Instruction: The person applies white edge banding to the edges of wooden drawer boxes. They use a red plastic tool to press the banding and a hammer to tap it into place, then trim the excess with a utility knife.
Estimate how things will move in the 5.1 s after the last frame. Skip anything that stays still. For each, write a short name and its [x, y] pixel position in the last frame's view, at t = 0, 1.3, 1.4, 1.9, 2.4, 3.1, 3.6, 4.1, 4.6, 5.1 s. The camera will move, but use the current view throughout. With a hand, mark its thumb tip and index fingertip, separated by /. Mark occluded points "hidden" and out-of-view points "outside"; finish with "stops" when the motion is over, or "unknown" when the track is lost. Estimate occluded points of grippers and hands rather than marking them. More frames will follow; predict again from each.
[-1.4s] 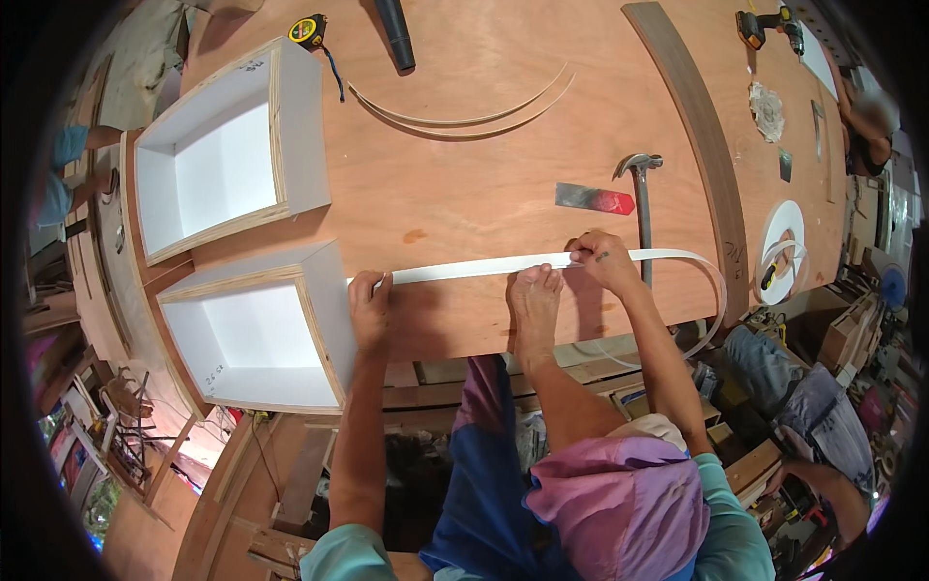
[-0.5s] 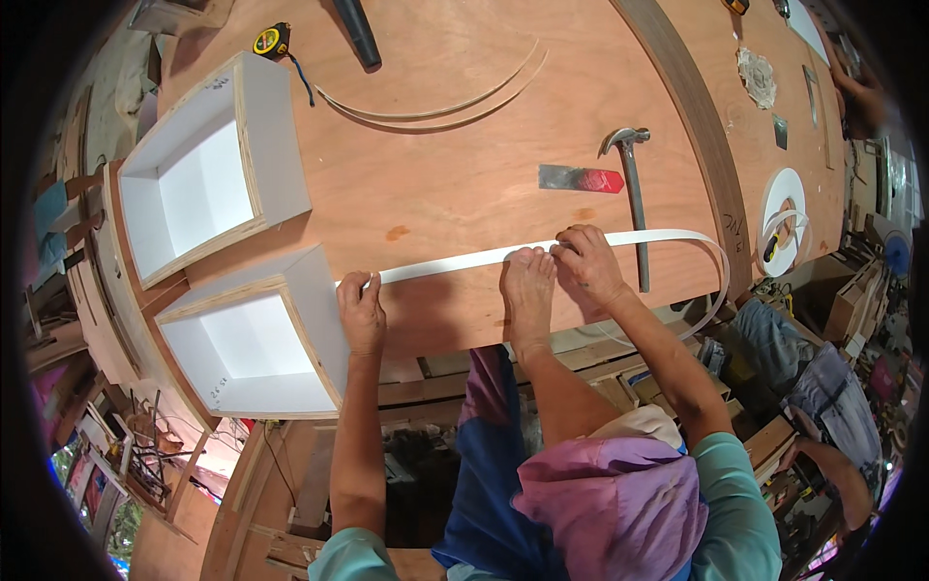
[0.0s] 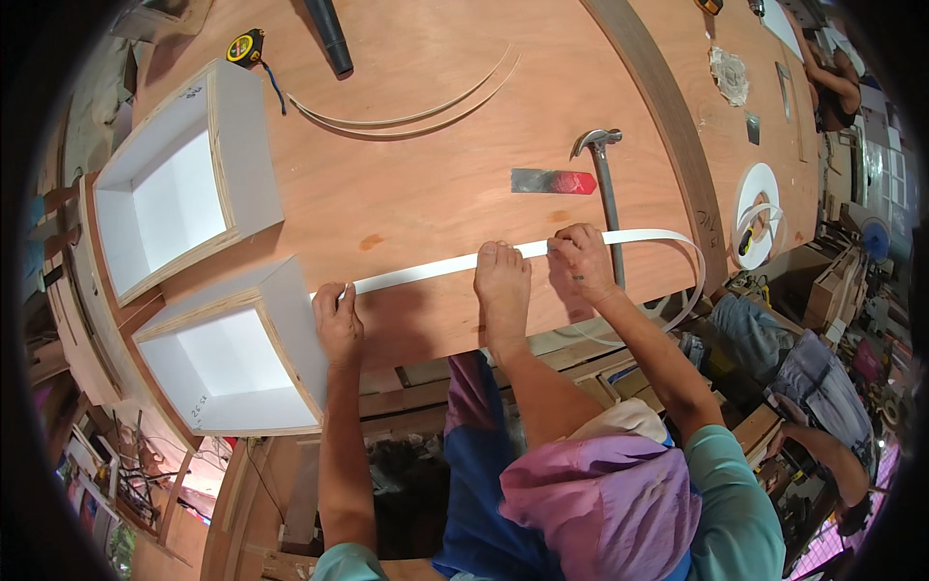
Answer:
long white edge banding: [631, 235] [618, 245] [620, 245] [619, 244] [568, 244] [562, 243] [619, 237] [617, 238] [624, 238] [649, 236]
left hand: [354, 293]/[355, 284] [376, 300]/[376, 282] [381, 299]/[382, 280] [378, 296]/[378, 278] [378, 297]/[376, 278] [376, 298]/[374, 280] [371, 294]/[372, 283] [370, 291]/[369, 281] [365, 292]/[368, 282] [370, 287]/[371, 270]
right hand: [564, 255]/[559, 246] [555, 254]/[539, 229] [552, 252]/[541, 228] [557, 258]/[546, 241] [598, 250]/[588, 233] [581, 241]/[582, 235] [553, 258]/[536, 240] [537, 258]/[534, 246] [552, 254]/[544, 240] [576, 193]/[570, 173]

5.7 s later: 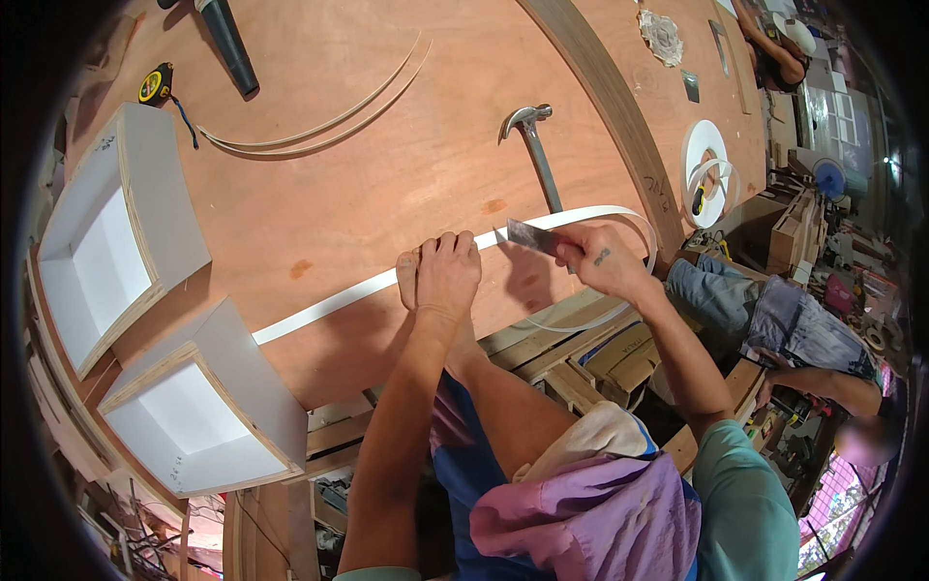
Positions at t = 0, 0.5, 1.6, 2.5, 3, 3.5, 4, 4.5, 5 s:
claw hammer: [539, 157] [539, 157] [539, 157] [680, 105] [617, 323] [634, 323] [603, 321] [565, 296] [591, 308]
red-ended metal blade: [537, 238] [513, 246] [498, 242] [524, 257] [521, 258] [517, 260] [519, 260] [515, 256] [523, 259]
left hand: [467, 264]/[466, 251] [467, 261]/[466, 248] [511, 267]/[517, 227] [502, 267]/[508, 232] stops
right hand: [565, 249]/[556, 244] [534, 253]/[533, 256] [522, 242]/[535, 258] [671, 127]/[646, 121] [610, 352]/[590, 341] [626, 356]/[601, 341] [599, 350]/[581, 337] [579, 326]/[564, 325] [592, 335]/[577, 331]

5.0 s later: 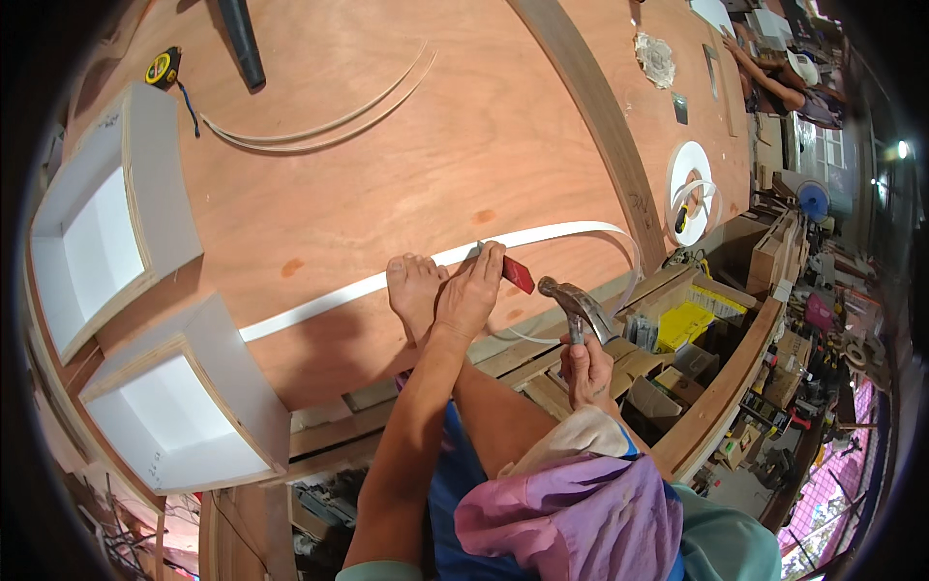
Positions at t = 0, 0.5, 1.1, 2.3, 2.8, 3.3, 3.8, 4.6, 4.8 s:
claw hammer: [575, 317] [583, 319] [593, 243] [537, 159] stops
red-ended metal blade: [509, 269] [513, 268] [511, 272] [304, 296] [312, 306] [298, 283] [320, 326] [254, 539] outside
long white edge banding: [569, 228] [569, 228] [569, 228] [566, 229] [566, 273] [500, 240] [520, 291] [665, 428] [661, 562]
short white banding strip: hidden hidden hidden hidden hidden [419, 234] [377, 260] [248, 303] [131, 361]
left hand: [486, 274]/[494, 242] [489, 273]/[499, 242] [493, 278]/[500, 246] [306, 307]/[295, 293] [312, 316]/[301, 305] [300, 289]/[289, 270] [325, 332]/[322, 307] [259, 547]/[232, 537] unknown
right hand: [576, 343]/[560, 339] [584, 345]/[567, 340] [593, 266]/[588, 257] [500, 245]/[502, 233] [474, 257]/[477, 251] [503, 237]/[493, 237] [585, 285]/[542, 239] [742, 504]/[722, 485] [690, 504]/[673, 473]

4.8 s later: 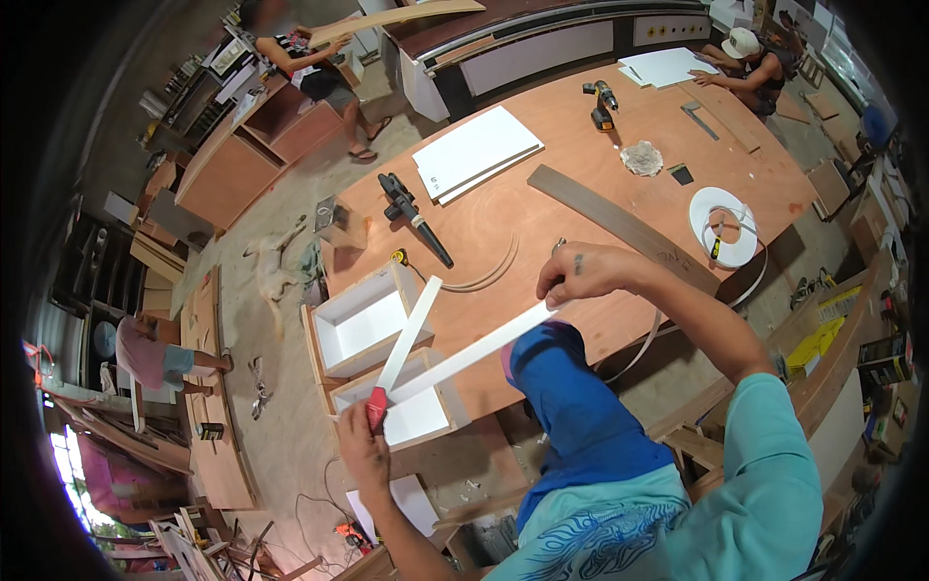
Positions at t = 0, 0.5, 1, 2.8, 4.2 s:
red-ended metal blade: [376, 410] [373, 437] hidden [509, 344] [509, 344]
long white edge banding: [534, 315] [622, 338] [714, 360] [693, 321] [543, 287]
short white banding strip: [411, 331] [395, 357] [487, 378] [497, 297] [497, 297]
short white banding strip: hidden [409, 346] [492, 373] [493, 286] [493, 286]
left hand: [376, 421]/[365, 400] [375, 450]/[365, 436] [479, 425]/[470, 417] [516, 386]/[516, 386] [439, 459]/[445, 447]
right hand: [550, 302]/[548, 300] [547, 281]/[554, 286] [568, 340]/[578, 336] [613, 311]/[620, 312] [570, 288]/[572, 290]

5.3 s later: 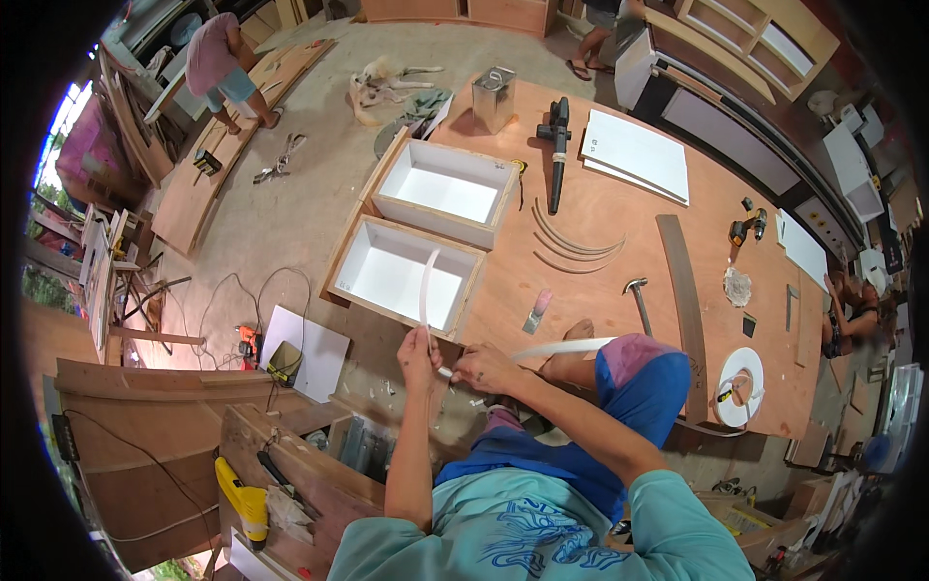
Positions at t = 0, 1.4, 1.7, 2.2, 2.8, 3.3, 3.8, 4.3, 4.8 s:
long white edge banding: [544, 349] [467, 303] stops
left hand: [419, 329]/[427, 326] [457, 321]/[453, 324] [458, 324]/[453, 325] [464, 323]/[455, 325] stops
right hand: [462, 370]/[460, 367] [478, 271]/[483, 265] [481, 269]/[483, 269] [483, 269]/[484, 266] [485, 265]/[485, 262] [487, 268]/[487, 266] [484, 268]/[485, 265] [492, 275]/[491, 272] [487, 274]/[489, 272]

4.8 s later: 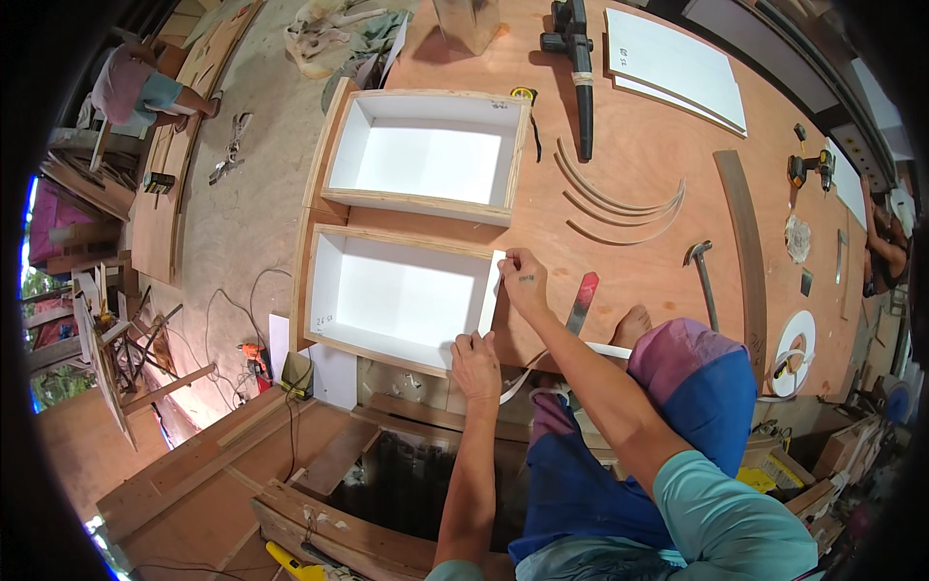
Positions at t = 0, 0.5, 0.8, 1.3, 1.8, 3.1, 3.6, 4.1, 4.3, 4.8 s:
long white edge banding: [489, 301] [490, 300] [490, 303] [492, 318] [496, 330] [497, 333] [493, 331] stops
left hand: [490, 335]/[478, 341] [492, 333]/[480, 340] [493, 332]/[481, 339] [486, 363]/[472, 362] [491, 377]/[492, 378] [484, 380]/[488, 378] [481, 382]/[485, 381] stops

